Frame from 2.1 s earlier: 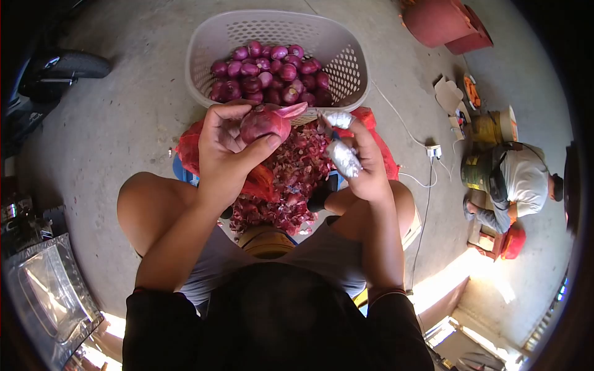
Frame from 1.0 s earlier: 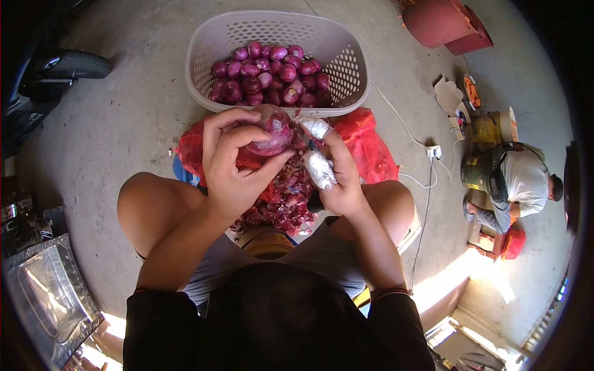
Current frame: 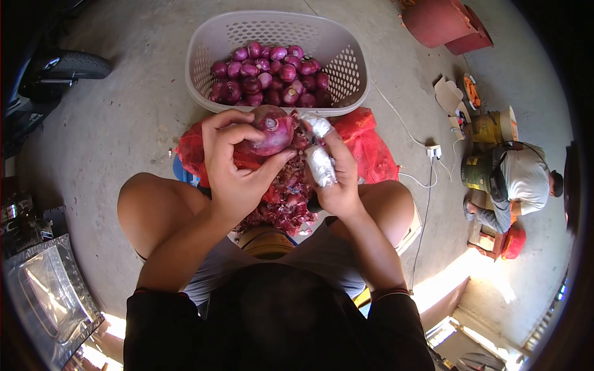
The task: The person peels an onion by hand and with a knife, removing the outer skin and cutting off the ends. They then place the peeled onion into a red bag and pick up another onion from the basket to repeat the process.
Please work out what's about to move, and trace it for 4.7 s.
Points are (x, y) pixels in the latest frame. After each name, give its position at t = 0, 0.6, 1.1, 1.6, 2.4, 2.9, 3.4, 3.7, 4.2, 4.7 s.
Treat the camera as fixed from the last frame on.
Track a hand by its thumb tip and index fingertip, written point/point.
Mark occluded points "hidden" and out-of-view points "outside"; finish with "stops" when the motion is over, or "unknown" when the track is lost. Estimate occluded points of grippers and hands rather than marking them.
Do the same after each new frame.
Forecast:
red onion: (270, 129) (268, 131) (266, 127) (250, 109) (272, 123) (277, 129) (277, 131) (278, 134) stops
small blue-handled knife: (309, 142) (300, 150) (311, 140) (323, 130) (316, 157) (319, 151) (332, 139) (321, 154) stops
left hand: (287, 152)/(259, 134) (281, 152)/(267, 145) (284, 149)/(261, 138) (260, 132)/(221, 109) (275, 142)/(248, 104) (281, 148)/(256, 110) (280, 149)/(256, 110) (284, 154)/(260, 112) (284, 160)/(265, 115) (282, 158)/(263, 118)
right hand: (306, 159)/(310, 121) (298, 172)/(298, 129) (310, 159)/(309, 126) (323, 145)/(323, 113) (311, 177)/(318, 130) (310, 169)/(309, 131) (322, 154)/(331, 115) (315, 173)/(321, 126) (314, 173)/(316, 131) (315, 173)/(314, 134)

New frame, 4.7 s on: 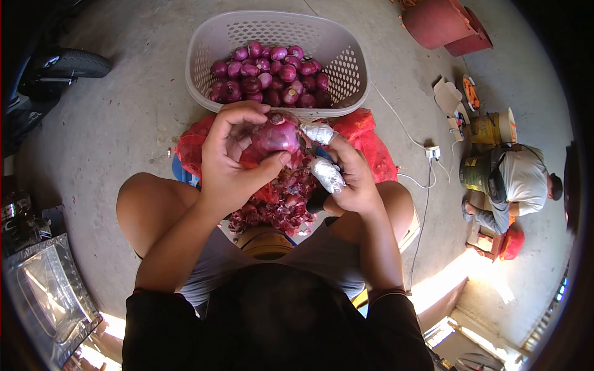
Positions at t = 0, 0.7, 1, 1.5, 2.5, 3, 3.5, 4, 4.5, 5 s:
small blue-handled knife: (319, 152) (320, 154) (318, 154) (318, 153) (319, 155) (320, 147) (320, 146) (310, 157) (316, 143) (320, 139)
left hand: (282, 157)/(263, 117) (281, 156)/(260, 114) (285, 162)/(267, 120) (284, 164)/(272, 123) (283, 165)/(271, 120) (284, 163)/(273, 119) (262, 153)/(264, 110) (263, 155)/(272, 102) (284, 151)/(268, 96) (265, 140)/(261, 93)
right hand: (314, 172)/(313, 133) (313, 174)/(314, 129) (312, 175)/(314, 131) (315, 174)/(315, 135) (316, 172)/(316, 128) (315, 168)/(315, 132) (314, 166)/(312, 132) (306, 170)/(307, 127) (309, 162)/(310, 128) (312, 160)/(315, 124)

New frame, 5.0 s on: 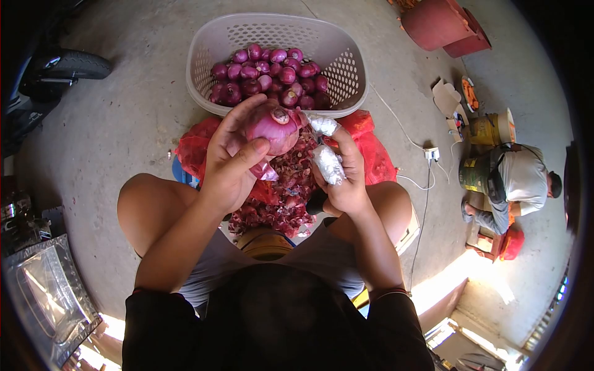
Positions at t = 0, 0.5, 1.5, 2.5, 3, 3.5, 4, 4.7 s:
red onion: (272, 128) (268, 125) (276, 133) (250, 121) (291, 164) (274, 141) (264, 134) (269, 134)
small blue-handled knife: (318, 140) (310, 157) (325, 141) (320, 170) (323, 169) (329, 157) (321, 160) (306, 158)
left hand: (264, 140)/(261, 95) (266, 144)/(257, 95) (249, 133)/(273, 99) (243, 126)/(244, 92) (296, 174)/(293, 133) (276, 146)/(266, 111) (262, 142)/(259, 104) (286, 157)/(265, 112)
right hand: (310, 160)/(313, 125) (307, 172)/(310, 124) (317, 158)/(326, 121) (313, 188)/(307, 150) (316, 182)/(321, 149) (326, 173)/(329, 141) (321, 177)/(319, 148) (300, 179)/(308, 133)

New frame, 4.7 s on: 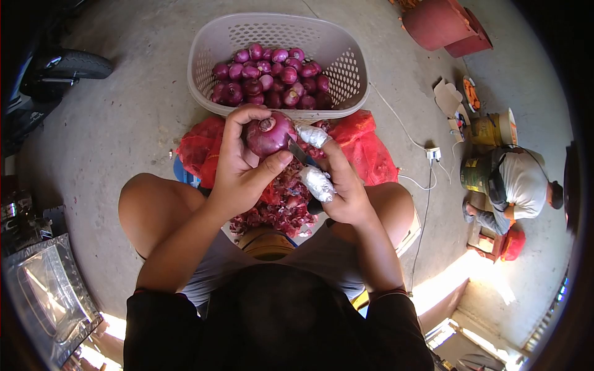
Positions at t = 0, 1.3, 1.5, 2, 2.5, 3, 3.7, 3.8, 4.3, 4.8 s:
small blue-handled knife: (307, 159) (314, 147) (325, 142) (303, 162) (296, 161) (303, 155) (318, 171) (312, 157) (307, 152) (311, 145)
left hand: (288, 157)/(267, 113) (281, 162)/(259, 112) (273, 156)/(255, 108) (280, 159)/(252, 107) (284, 157)/(248, 114) (273, 148)/(253, 108) (272, 145)/(258, 103) (277, 150)/(261, 107) (289, 154)/(263, 109) (281, 149)/(259, 102)
right hand: (302, 179)/(309, 133) (308, 169)/(311, 133) (310, 166)/(316, 127) (296, 176)/(303, 128) (291, 178)/(300, 135) (299, 167)/(307, 134) (316, 161)/(316, 122) (312, 163)/(314, 123) (302, 167)/(306, 133) (307, 158)/(314, 126)

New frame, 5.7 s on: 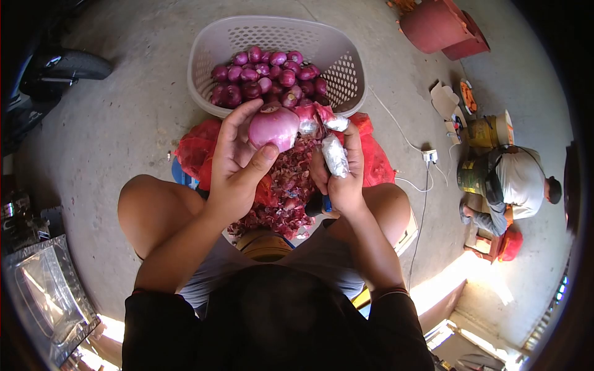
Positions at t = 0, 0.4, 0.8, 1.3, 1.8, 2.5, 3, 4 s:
red onion: (273, 128) (262, 130) (261, 124) (255, 119) (254, 119) (248, 118) (270, 132) (281, 141)
small blue-handled knife: (324, 153) (319, 154) (325, 154) (338, 157) (339, 156) (349, 156) (311, 180) (320, 161)
left hand: (273, 147)/(260, 101) (265, 138)/(260, 101) (257, 131)/(255, 95) (247, 127)/(248, 89) (233, 118)/(250, 92) (256, 126)/(236, 98) (280, 151)/(255, 111) (267, 147)/(275, 109)
right hand: (323, 145)/(327, 118) (318, 159)/(322, 127) (326, 152)/(328, 122) (342, 145)/(344, 121) (342, 143)/(345, 118) (356, 134)/(346, 112) (304, 156)/(300, 130) (325, 156)/(319, 130)

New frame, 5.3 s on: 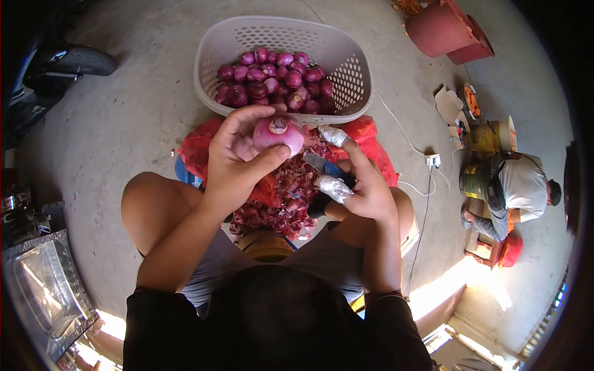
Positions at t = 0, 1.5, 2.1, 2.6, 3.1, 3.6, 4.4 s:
red onion: (278, 135) (284, 142) (287, 143) (290, 143) (280, 149) (282, 145) (270, 131)
small blue-handled knife: (327, 167) (316, 164) (321, 153) (323, 150) (323, 162) (319, 148) (304, 152)
left hand: (286, 149)/(272, 107) (296, 165)/(285, 119) (297, 167)/(288, 123) (293, 164)/(285, 118) (291, 159)/(279, 113) (289, 165)/(292, 119) (267, 141)/(268, 100)
right hand: (324, 183)/(330, 139) (315, 178)/(321, 135) (315, 171)/(320, 138) (319, 170)/(319, 138) (316, 176)/(320, 138) (335, 172)/(328, 145) (311, 176)/(309, 149)

